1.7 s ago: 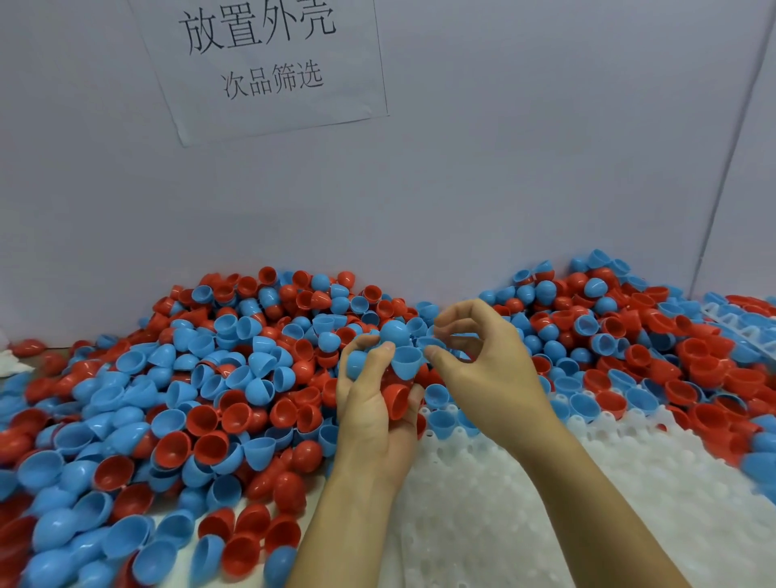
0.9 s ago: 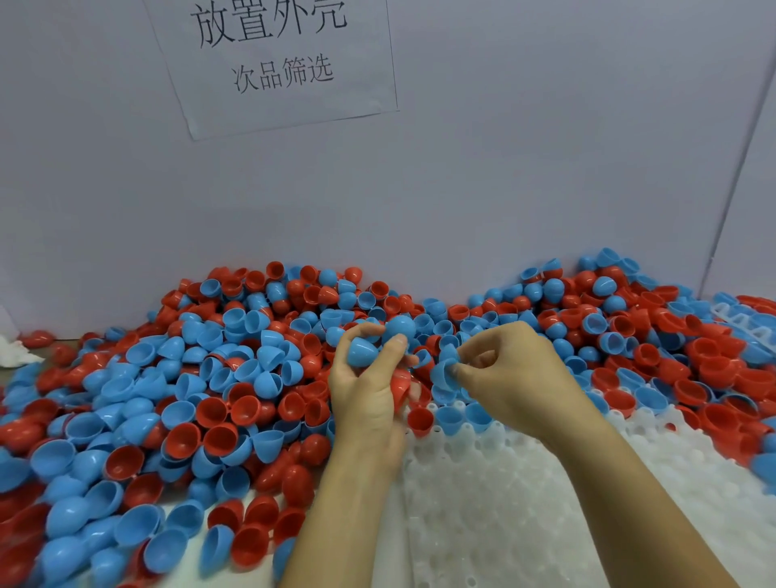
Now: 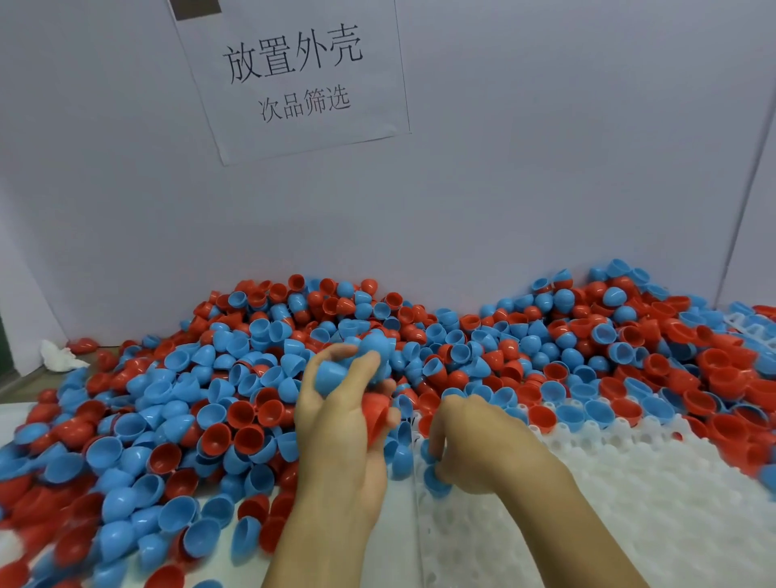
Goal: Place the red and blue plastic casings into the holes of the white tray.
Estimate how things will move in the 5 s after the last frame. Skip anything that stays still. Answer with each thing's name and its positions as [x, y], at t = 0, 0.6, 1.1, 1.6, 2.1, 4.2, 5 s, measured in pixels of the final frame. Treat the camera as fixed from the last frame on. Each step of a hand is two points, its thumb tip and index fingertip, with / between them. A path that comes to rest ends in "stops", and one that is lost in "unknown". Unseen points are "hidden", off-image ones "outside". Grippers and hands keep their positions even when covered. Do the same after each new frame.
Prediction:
handful of red and blue casings: [360, 382] [384, 400] [388, 402] [389, 402] [390, 397] hidden [403, 419]
blue plastic casing: hidden [407, 377] [428, 368] [432, 365] [431, 361] [101, 320] hidden
left hand: [381, 351]/[365, 348] [388, 383]/[393, 372] [395, 372]/[395, 365] [403, 373]/[400, 364] [404, 383]/[399, 359] unknown
right hand: [439, 455]/[434, 436] [413, 352]/[412, 371] [428, 358]/[416, 351] [443, 350]/[420, 351] [436, 343]/[419, 353] [407, 354]/[384, 339] [439, 392]/[430, 370]

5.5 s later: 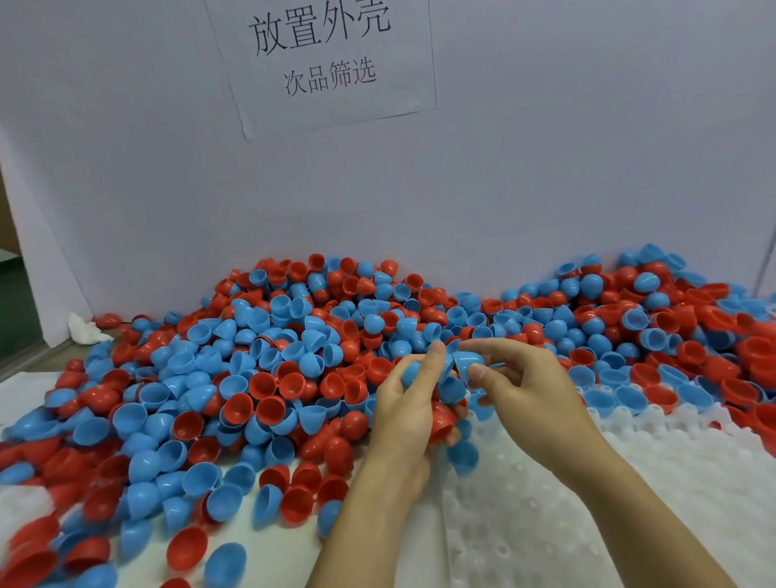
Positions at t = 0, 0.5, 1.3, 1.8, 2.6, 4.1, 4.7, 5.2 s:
handful of red and blue casings: [434, 398] [448, 404] [455, 418] [440, 406] [443, 401] [425, 392] [440, 399] [450, 417]
blue plastic casing: [468, 366] [466, 338] [492, 341] [485, 395] [470, 377] [498, 455] stops
blue plastic casing: hidden hidden [476, 380] [471, 376] [493, 335] [490, 426] stops
left hand: [446, 342]/[458, 363] [451, 337]/[475, 358] [474, 343]/[502, 380] [454, 334]/[483, 370] [469, 348]/[482, 370] [430, 337]/[438, 335] [462, 355]/[469, 352] [480, 368]/[488, 388]
right hand: [468, 363]/[455, 341] [476, 328]/[472, 317] [488, 345]/[476, 313] [497, 377]/[490, 385] [475, 356]/[489, 357] [489, 371]/[469, 359] [493, 355]/[487, 353] [492, 350]/[478, 352]

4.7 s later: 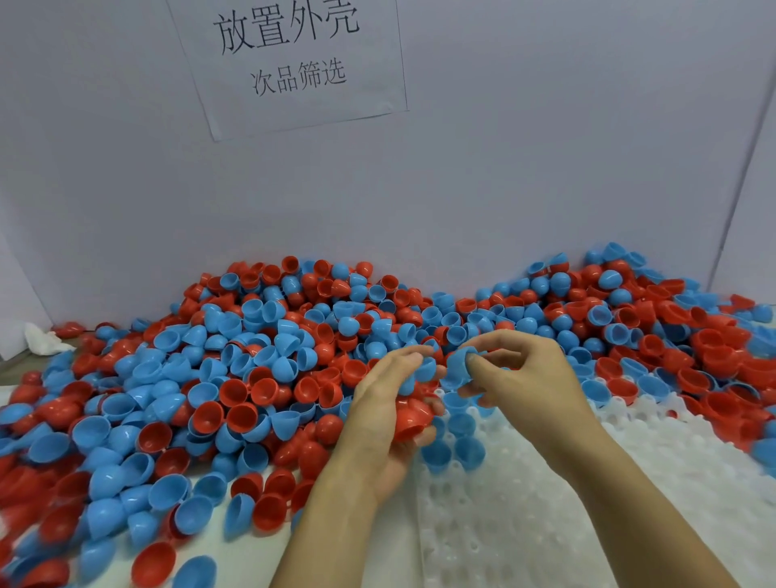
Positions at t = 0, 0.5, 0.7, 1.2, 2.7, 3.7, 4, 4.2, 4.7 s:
handful of red and blue casings: [412, 400] [423, 418] [310, 357] [408, 412] [400, 393] [410, 386] [419, 391] [427, 388] [437, 387]
blue plastic casing: [461, 365] [463, 368] [256, 305] hidden hidden hidden hidden hidden hidden
blue plastic casing: hidden hidden [304, 323] [436, 368] [496, 448] stops
red plastic casing: hidden hidden hidden hidden hidden [448, 369] [460, 361] [459, 364] [523, 445]
left hand: [433, 355]/[441, 352] [451, 368]/[459, 387] [289, 307]/[331, 313] [438, 348]/[458, 378] [397, 356]/[416, 350] [410, 356]/[421, 355] [435, 347]/[442, 360] [480, 380]/[462, 366] [430, 376]/[445, 348]
right hand: [464, 354]/[458, 352] [462, 350]/[449, 352] [480, 328]/[469, 321] [428, 361]/[427, 341] [499, 438]/[491, 423] [446, 362]/[439, 362] [465, 364]/[457, 363] [453, 355]/[455, 378] [531, 429]/[512, 421]

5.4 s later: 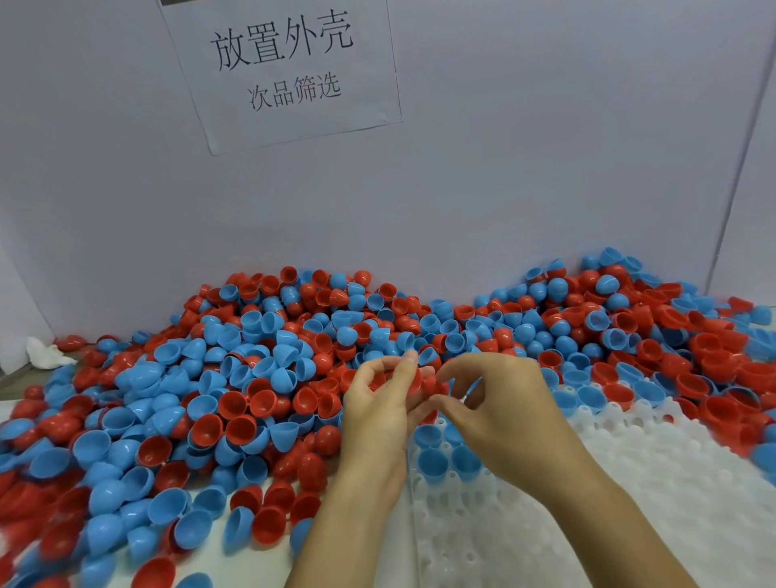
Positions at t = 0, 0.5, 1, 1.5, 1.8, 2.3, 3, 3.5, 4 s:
handful of red and blue casings: [417, 389] [426, 389] [436, 383] [432, 382] [438, 386] hidden hidden hidden hidden
red plastic casing: [434, 383] [456, 373] [467, 366] [449, 366] [461, 370] [267, 353] hidden hidden hidden
handful of mostly blue casings: hidden hidden hidden hidden hidden hidden [281, 368] [247, 323] [358, 390]
left hand: [414, 349]/[417, 360] [423, 356]/[434, 368] [440, 361]/[445, 356] [441, 359]/[444, 360] [436, 364]/[448, 365] [266, 338]/[261, 348] [332, 374]/[296, 318] [283, 291]/[269, 276] [350, 331]/[361, 339]
right hand: [427, 394]/[425, 381] [461, 362]/[444, 371] [467, 355]/[474, 356] [435, 375]/[438, 369] [453, 363]/[451, 345] [432, 388]/[422, 364] [442, 391]/[435, 367] [447, 386]/[438, 366] [427, 363]/[417, 354]

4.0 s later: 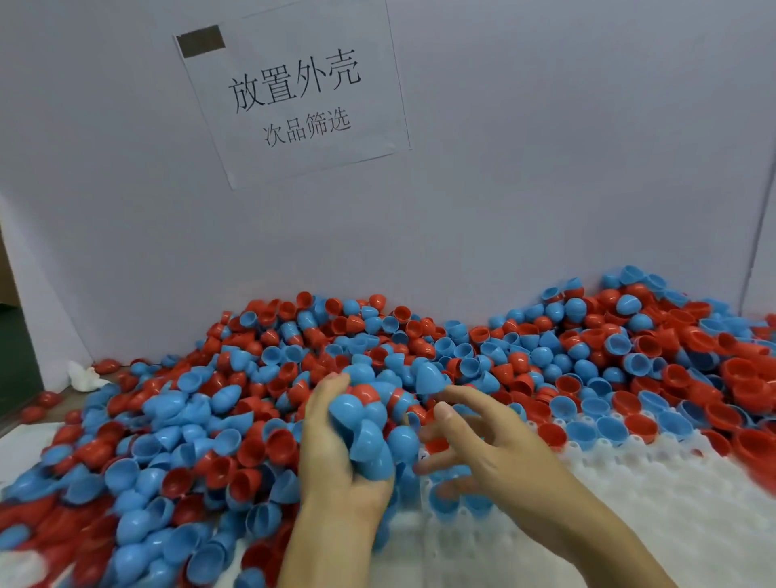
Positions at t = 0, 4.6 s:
left hand: [358, 365]/[368, 374] [327, 396]/[348, 402]
right hand: [433, 401]/[424, 389] [561, 402]/[538, 404]

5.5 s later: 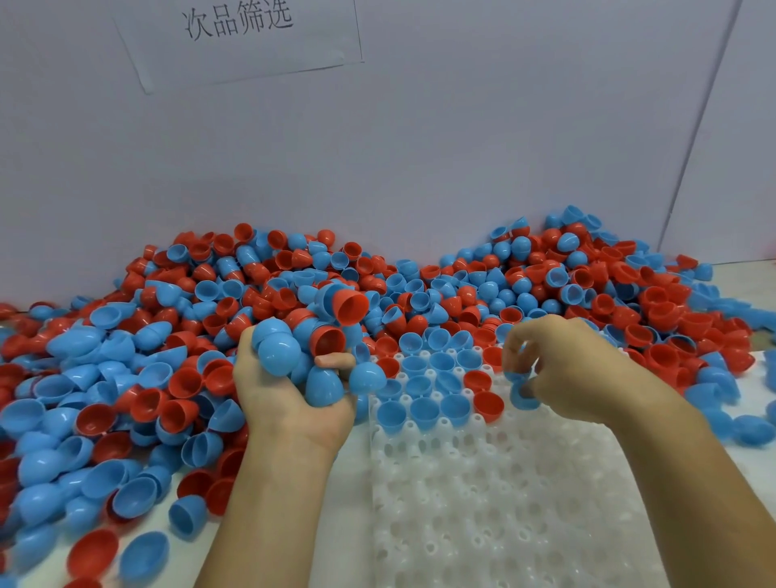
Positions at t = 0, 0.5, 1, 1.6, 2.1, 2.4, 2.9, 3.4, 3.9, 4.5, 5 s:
handful of mostly blue casings: [312, 347] [312, 346] [317, 345] [363, 352] [370, 357] [354, 349] [283, 344] [282, 337] [306, 336] [364, 341] [370, 347]
blue plastic casing: [367, 379] [368, 379] [373, 381] [409, 399] [414, 419] [406, 395] [337, 357] [357, 312] [536, 378] hidden hidden
blue plastic casing: [324, 387] [325, 386] [327, 387] [364, 396] [369, 407] [360, 397] [298, 379] [349, 339] [549, 401] [552, 397] hidden
left hand: [276, 311]/[294, 327] [278, 310]/[297, 326] [285, 310]/[303, 329] [347, 309]/[373, 313] [371, 310]/[398, 312] [356, 319]/[368, 319] [269, 319]/[271, 335] [270, 317]/[279, 313] [294, 312]/[304, 315] [371, 311]/[383, 307] [367, 302]/[397, 305]
right hand: [525, 391]/[503, 379] [513, 393]/[482, 375] [523, 382]/[489, 373] [392, 318]/[388, 289] [390, 315]/[374, 278] [380, 306]/[378, 290] [345, 384]/[329, 364] [360, 335]/[351, 324] [550, 392]/[524, 378] [384, 307]/[384, 290] [402, 317]/[390, 295]

